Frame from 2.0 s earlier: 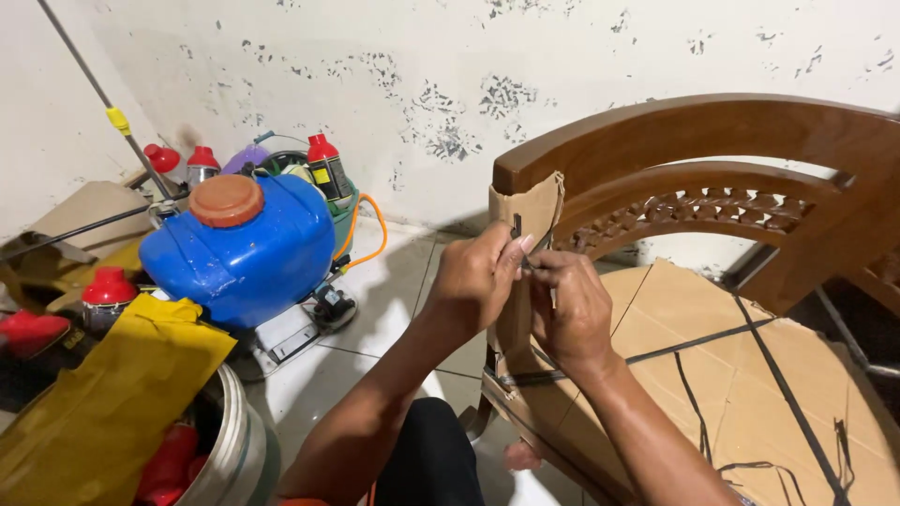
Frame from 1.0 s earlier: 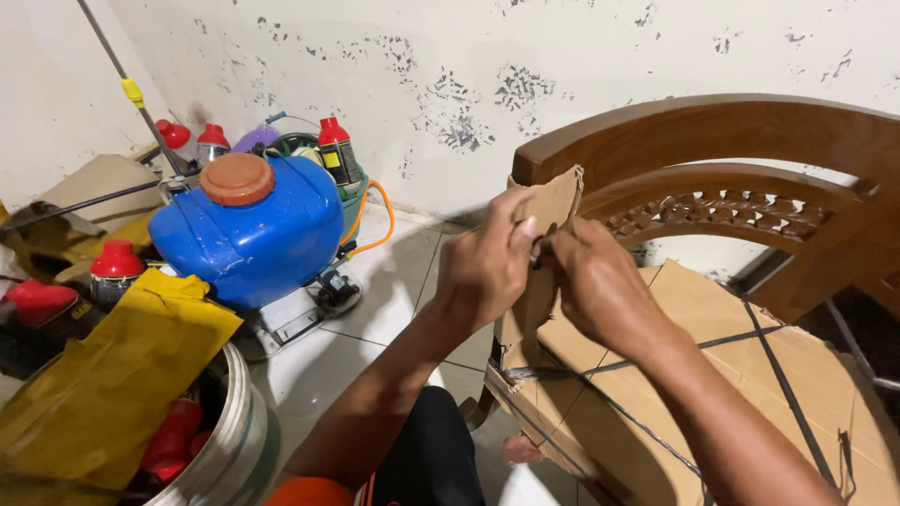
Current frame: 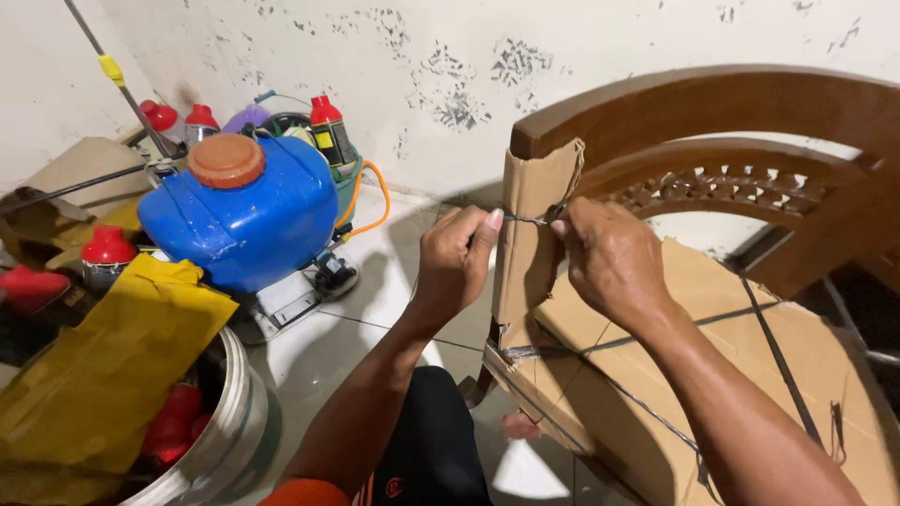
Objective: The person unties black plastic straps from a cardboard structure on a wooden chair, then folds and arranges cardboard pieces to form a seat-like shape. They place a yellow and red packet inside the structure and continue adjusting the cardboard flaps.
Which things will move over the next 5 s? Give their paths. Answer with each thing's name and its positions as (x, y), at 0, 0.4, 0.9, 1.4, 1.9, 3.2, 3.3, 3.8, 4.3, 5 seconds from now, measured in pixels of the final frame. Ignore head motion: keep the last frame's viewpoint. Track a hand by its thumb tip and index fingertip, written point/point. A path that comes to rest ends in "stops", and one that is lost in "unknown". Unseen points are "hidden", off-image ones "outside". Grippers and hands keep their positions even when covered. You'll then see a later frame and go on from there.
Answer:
long black plastic strap: (837, 429) (837, 429) (837, 429) (837, 429) (837, 429) (837, 429) outside outside outside outside
left hand: (497, 220)/(489, 244) (506, 219)/(502, 238) (479, 204)/(482, 237) (474, 183)/(475, 212) (379, 227)/(416, 242) (548, 406)/(514, 372) (577, 448)/(580, 423) (697, 497)/outside (591, 420)/(590, 409) (539, 458)/(535, 455)
right hand: (565, 230)/(574, 237) (512, 241)/(500, 257) (574, 211)/(552, 224) (583, 214)/(576, 233) (638, 306)/(625, 304) outside (786, 502)/outside outside outside outside

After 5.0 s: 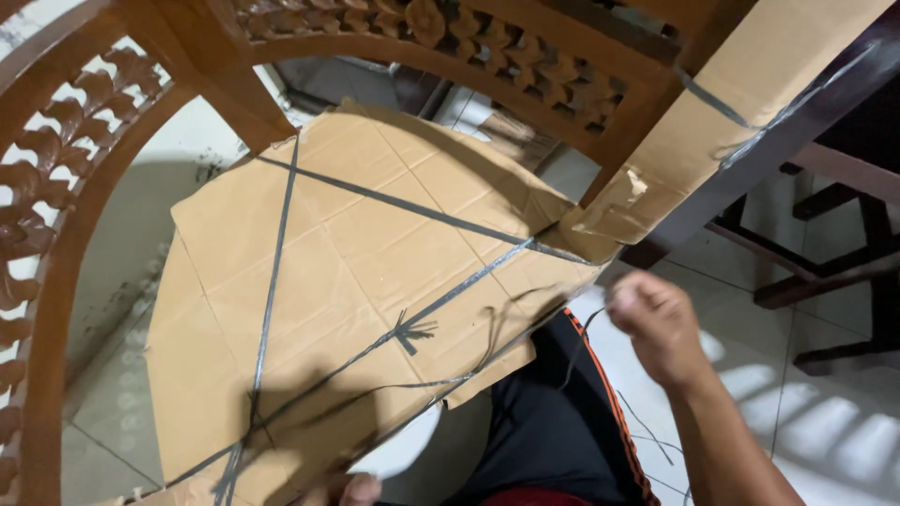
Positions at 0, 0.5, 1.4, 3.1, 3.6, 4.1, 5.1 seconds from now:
long black plastic strap: (485, 358) (468, 295) (394, 265) (517, 237) (518, 287) (508, 320) (535, 324)
left hand: (369, 482)/(372, 468) (401, 324)/(423, 359) (156, 236)/(205, 239) (425, 282)/(426, 304) (449, 291)/(453, 305) (467, 338)/(466, 333) (545, 329)/(541, 331)
right hand: (617, 303)/(615, 312) (513, 289)/(513, 298) (515, 331)/(519, 342) (699, 228)/(694, 204) unknown

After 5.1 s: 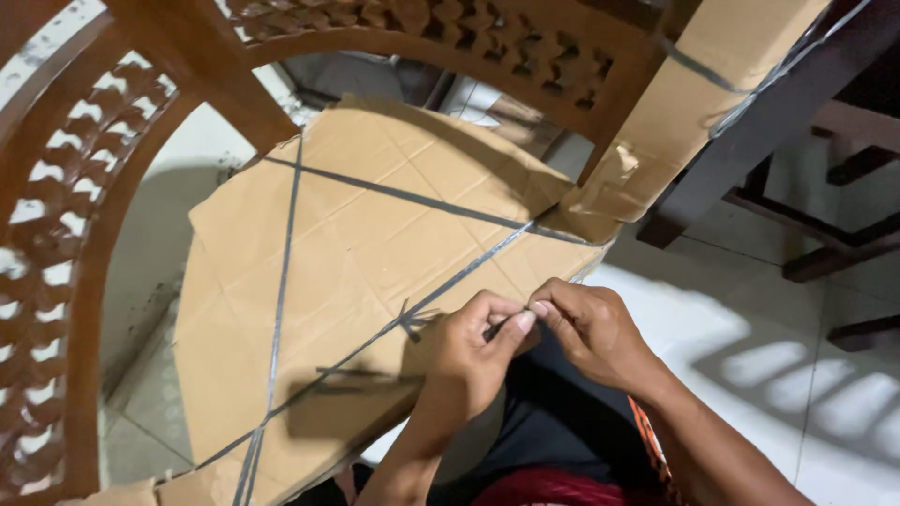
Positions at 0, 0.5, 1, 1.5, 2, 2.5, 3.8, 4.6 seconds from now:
long black plastic strap: (523, 312) (506, 148) (535, 160) (565, 172) (601, 211) (628, 200) (656, 216) (629, 182)
left hand: (528, 318)/(525, 319) (481, 176)/(482, 177) (559, 169)/(557, 159) (556, 167)/(552, 177) (599, 232)/(595, 240) (700, 274)/(697, 268) (644, 215)/(657, 213) (632, 184)/(614, 201)
right hand: (535, 306)/(539, 320) (664, 244)/(647, 257) (625, 157)/(619, 142) (691, 159)/(680, 167) (623, 196)/(638, 223) (631, 226)/(628, 235) (645, 237)/(643, 250) (634, 215)/(623, 204)

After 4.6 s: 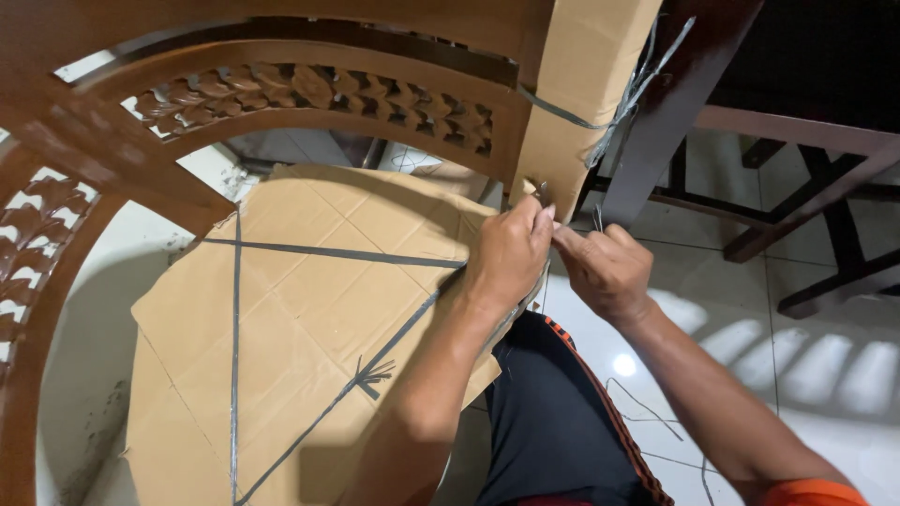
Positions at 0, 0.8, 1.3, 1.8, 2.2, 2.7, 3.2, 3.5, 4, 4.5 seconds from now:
long black plastic strap: (548, 211) (548, 225) (559, 237) (581, 223) (566, 225) (594, 223) (592, 241) (587, 219) (588, 218) (560, 215)
left hand: (550, 213)/(540, 230) (555, 240)/(549, 244) (531, 260)/(518, 267) (576, 244)/(572, 257) (578, 249)/(569, 259) (591, 242)/(594, 227) (591, 240)/(592, 245) (594, 225)/(580, 240) (596, 244)/(585, 222) (564, 251)/(584, 224)
right hand: (562, 239)/(549, 231) (561, 237)/(556, 239) (591, 215)/(594, 219) (624, 200)/(621, 226) (598, 155)/(598, 183) (647, 249)/(633, 284) (593, 227)/(587, 233) (592, 238)/(585, 221) (591, 229)/(591, 229) (583, 244)/(578, 235)

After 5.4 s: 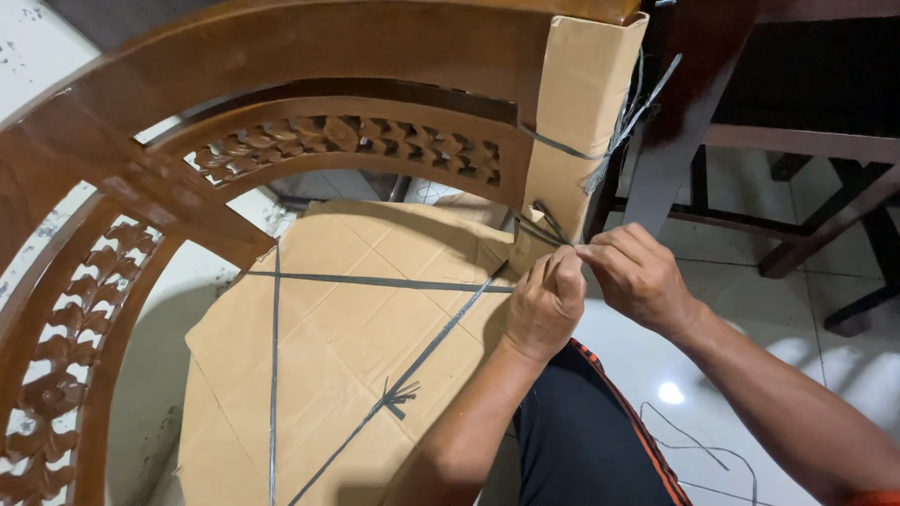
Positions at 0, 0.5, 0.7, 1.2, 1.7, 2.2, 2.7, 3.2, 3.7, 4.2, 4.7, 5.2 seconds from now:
long black plastic strap: (554, 236) (565, 238) (565, 240) (571, 236) (566, 246) (521, 230) (521, 230) (521, 230) hidden hidden hidden hidden
left hand: (573, 263)/(574, 252) (569, 260)/(557, 257) (579, 257)/(581, 260) (567, 249)/(574, 261) (541, 249)/(548, 258) (402, 387)/(398, 376) (374, 451)/(340, 423) (565, 371)/(547, 343) unknown
right hand: (588, 248)/(581, 253) (585, 258)/(579, 259) (581, 261)/(577, 263) (589, 258)/(586, 258) (610, 238)/(619, 226) (496, 364)/(485, 341) (440, 323)/(434, 357) unknown

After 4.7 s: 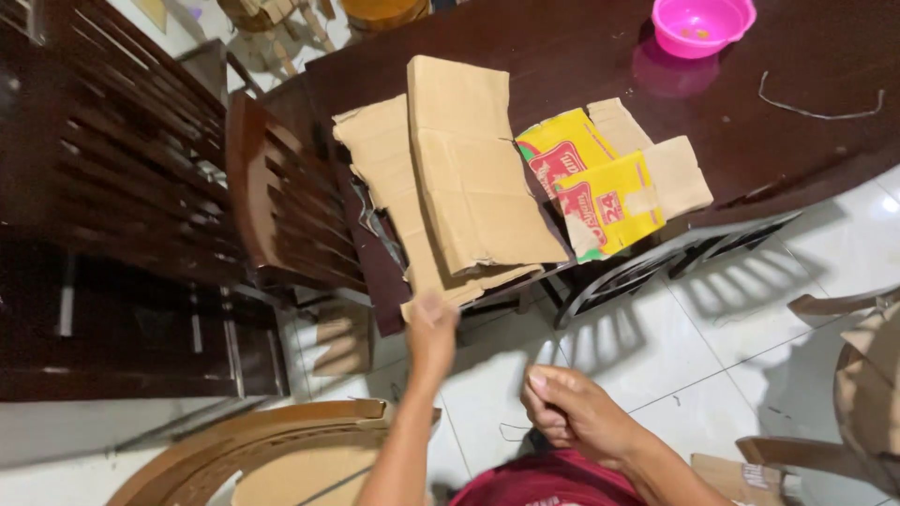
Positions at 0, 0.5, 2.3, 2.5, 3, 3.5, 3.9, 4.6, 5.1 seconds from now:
long folded brown cardboard piece: (475, 169) (476, 156) (446, 449) (394, 481) (296, 443) (265, 428) (267, 428) (280, 429) (286, 426)
left hand: (451, 309)/(435, 296) (475, 223)/(440, 232) outside outside outside/(184, 452) (167, 458)/(177, 422) (197, 458)/(203, 420) (272, 434)/(265, 415) (293, 447)/(270, 398)
right hand: (528, 376)/(547, 409) (570, 338)/(574, 363) (553, 339)/(545, 318) (516, 404)/(510, 387) (443, 390)/(442, 388) (366, 406)/(381, 373) (380, 424)/(375, 387) (402, 439)/(414, 401) (562, 484)/(562, 489)

